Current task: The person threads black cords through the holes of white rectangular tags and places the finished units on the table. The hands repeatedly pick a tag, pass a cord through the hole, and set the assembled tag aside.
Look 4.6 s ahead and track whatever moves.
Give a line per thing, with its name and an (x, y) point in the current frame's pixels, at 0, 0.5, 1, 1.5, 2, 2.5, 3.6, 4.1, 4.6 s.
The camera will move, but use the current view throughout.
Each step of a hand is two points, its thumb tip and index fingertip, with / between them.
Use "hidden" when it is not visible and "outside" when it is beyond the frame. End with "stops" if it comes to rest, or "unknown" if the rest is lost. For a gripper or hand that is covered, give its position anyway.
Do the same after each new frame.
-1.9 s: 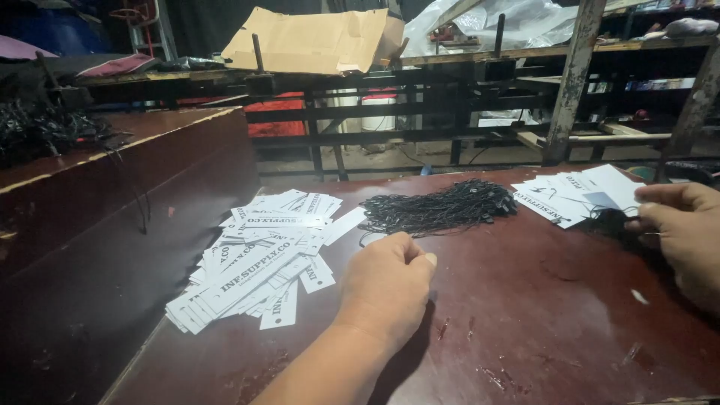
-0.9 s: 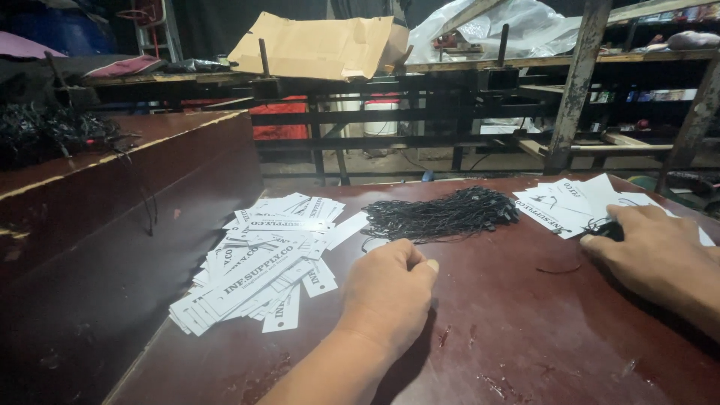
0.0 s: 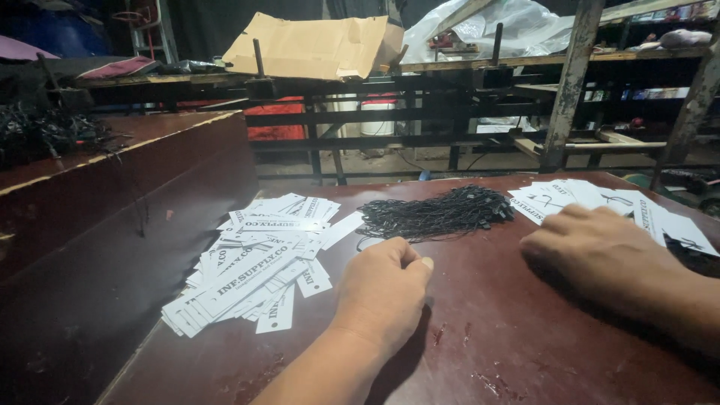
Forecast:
black cord: hidden hidden hidden hidden hidden hidden (466, 244) (464, 257) (473, 271)
left hand: (420, 262)/(416, 285) (421, 263)/(417, 286) (421, 264)/(414, 287) (422, 264)/(414, 287) (421, 264)/(416, 285) (421, 264)/(418, 286) (420, 264)/(419, 286) (436, 270)/(431, 274) (482, 316)/(471, 283)
right hand: (546, 265)/(540, 263) (552, 254)/(533, 257) (619, 278)/(603, 266) (555, 215)/(529, 202) (497, 252)/(498, 263) (495, 251)/(487, 259) (502, 243)/(516, 254) (499, 249)/(519, 247) (476, 285)/(482, 276)

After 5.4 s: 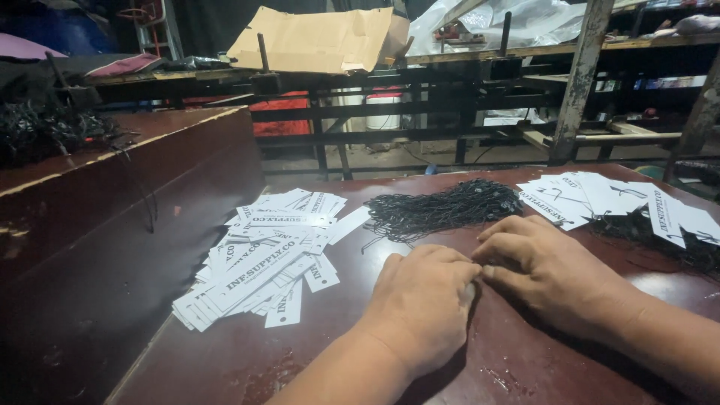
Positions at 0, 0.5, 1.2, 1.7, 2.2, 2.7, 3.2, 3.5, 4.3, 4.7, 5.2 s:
black cord: (478, 270) (485, 278) (469, 259) (462, 249) (494, 252) (486, 272) (471, 251) (471, 230) (469, 225) stops
left hand: (468, 281)/(476, 289) (469, 286)/(475, 306) (454, 274)/(452, 284) (413, 257)/(432, 252) (427, 260)/(427, 272) (458, 276)/(445, 233) (451, 258)/(449, 277) (422, 237)/(424, 258) (392, 224)/(404, 250) (407, 220)/(392, 263) (388, 233)/(387, 252)
right hand: (479, 271)/(471, 262) (472, 281)/(467, 280) (486, 269)/(487, 266) (491, 264)/(496, 266) (521, 237)/(523, 251) (497, 253)/(496, 250) (486, 264)/(496, 256) (515, 234)/(517, 246) (534, 226)/(530, 240) stops

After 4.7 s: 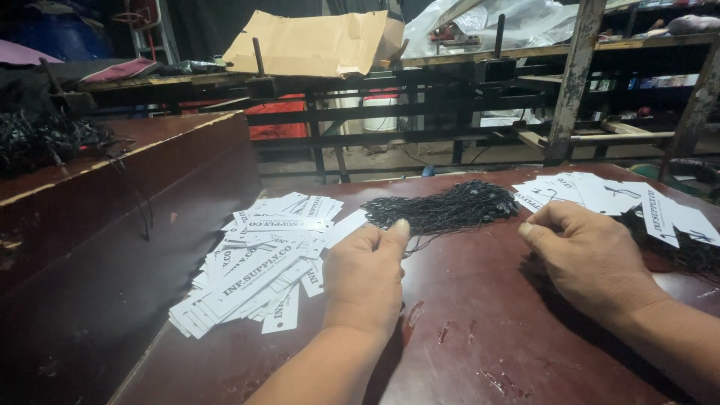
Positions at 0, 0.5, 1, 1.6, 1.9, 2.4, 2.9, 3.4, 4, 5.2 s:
black cord: (467, 227) (463, 228) (461, 234) (459, 275) (452, 278) stops
white printed tag: (255, 278) (255, 278) (255, 278) (255, 278) (255, 278) (255, 278) (255, 278) (266, 260) (275, 248) (311, 233)
left hand: (402, 224)/(388, 269) (383, 238)/(383, 257) (389, 233)/(377, 263) (437, 262)/(432, 279) (446, 268)/(448, 285) (449, 273)/(446, 291) (359, 253)/(366, 240) (268, 258)/(251, 258) (263, 244)/(258, 260) (301, 254)/(308, 211)
right hand: (530, 228)/(528, 242) (530, 230)/(527, 244) (532, 238)/(520, 228) (444, 292)/(448, 271) (449, 287)/(456, 271) (465, 282)/(475, 285) (451, 277)/(472, 286) (454, 274)/(473, 287) stops

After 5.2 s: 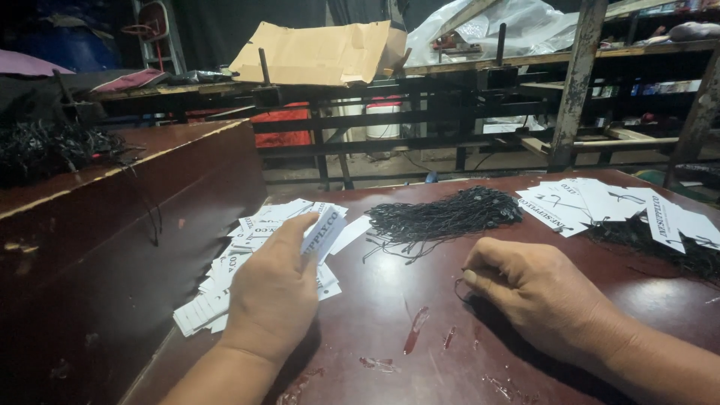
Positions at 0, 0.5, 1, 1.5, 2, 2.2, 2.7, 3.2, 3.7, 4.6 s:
black cord: (457, 288) (457, 289) (468, 285) (474, 278) (473, 277) (478, 275) (481, 265) (478, 270) stops
white printed tag: (318, 239) (408, 259) (449, 270) (459, 288) (445, 286) (453, 305) (455, 275) (452, 265) (418, 279) (445, 271)
left hand: (308, 259)/(314, 217) (395, 265)/(400, 219) (439, 280)/(458, 261) (448, 285)/(451, 262) (426, 262)/(398, 225) (428, 282)/(434, 251) (432, 259)/(414, 238) (451, 274)/(451, 250) (432, 278)/(419, 228) (438, 295)/(469, 249)
right hand: (462, 279)/(477, 291) (466, 273)/(477, 285) (484, 256)/(486, 274) (477, 269)/(480, 281) (473, 276)/(485, 294) (477, 263)/(488, 287) (483, 259)/(491, 278) (474, 263)/(484, 282) (477, 260)/(484, 278) (477, 264)/(485, 284)

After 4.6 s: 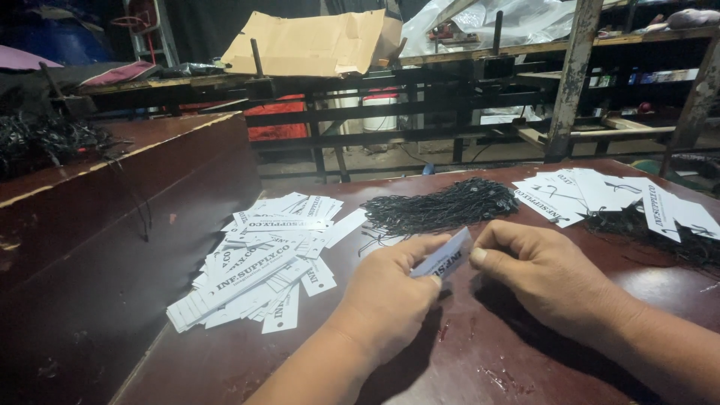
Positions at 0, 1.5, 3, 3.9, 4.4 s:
white printed tag: (439, 262) (433, 247) (433, 282) (444, 288) (452, 291)
left hand: (432, 287)/(464, 240) (426, 246)/(453, 232) (457, 270)/(449, 227) (451, 280)/(484, 258) (454, 283)/(487, 272)

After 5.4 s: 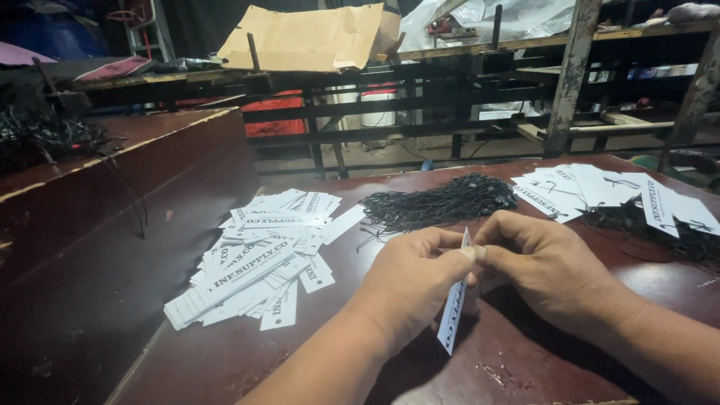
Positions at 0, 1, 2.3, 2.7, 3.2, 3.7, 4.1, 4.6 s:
white printed tag: (456, 294) (458, 299) (472, 304) (474, 306) (473, 304) (481, 312) (472, 313) (490, 316)
left hand: (478, 254)/(480, 251) (480, 253)/(485, 258) (464, 251)/(472, 262) (462, 251)/(475, 261) (457, 245)/(468, 268) (458, 254)/(455, 260) (459, 257)/(458, 263) (453, 262)/(454, 270)
right hand: (468, 250)/(474, 260) (474, 247)/(477, 259) (471, 262)/(474, 269) (469, 254)/(476, 267) (468, 253)/(476, 269) (463, 258)/(476, 273) (466, 259)/(475, 271) (472, 259)/(472, 277)

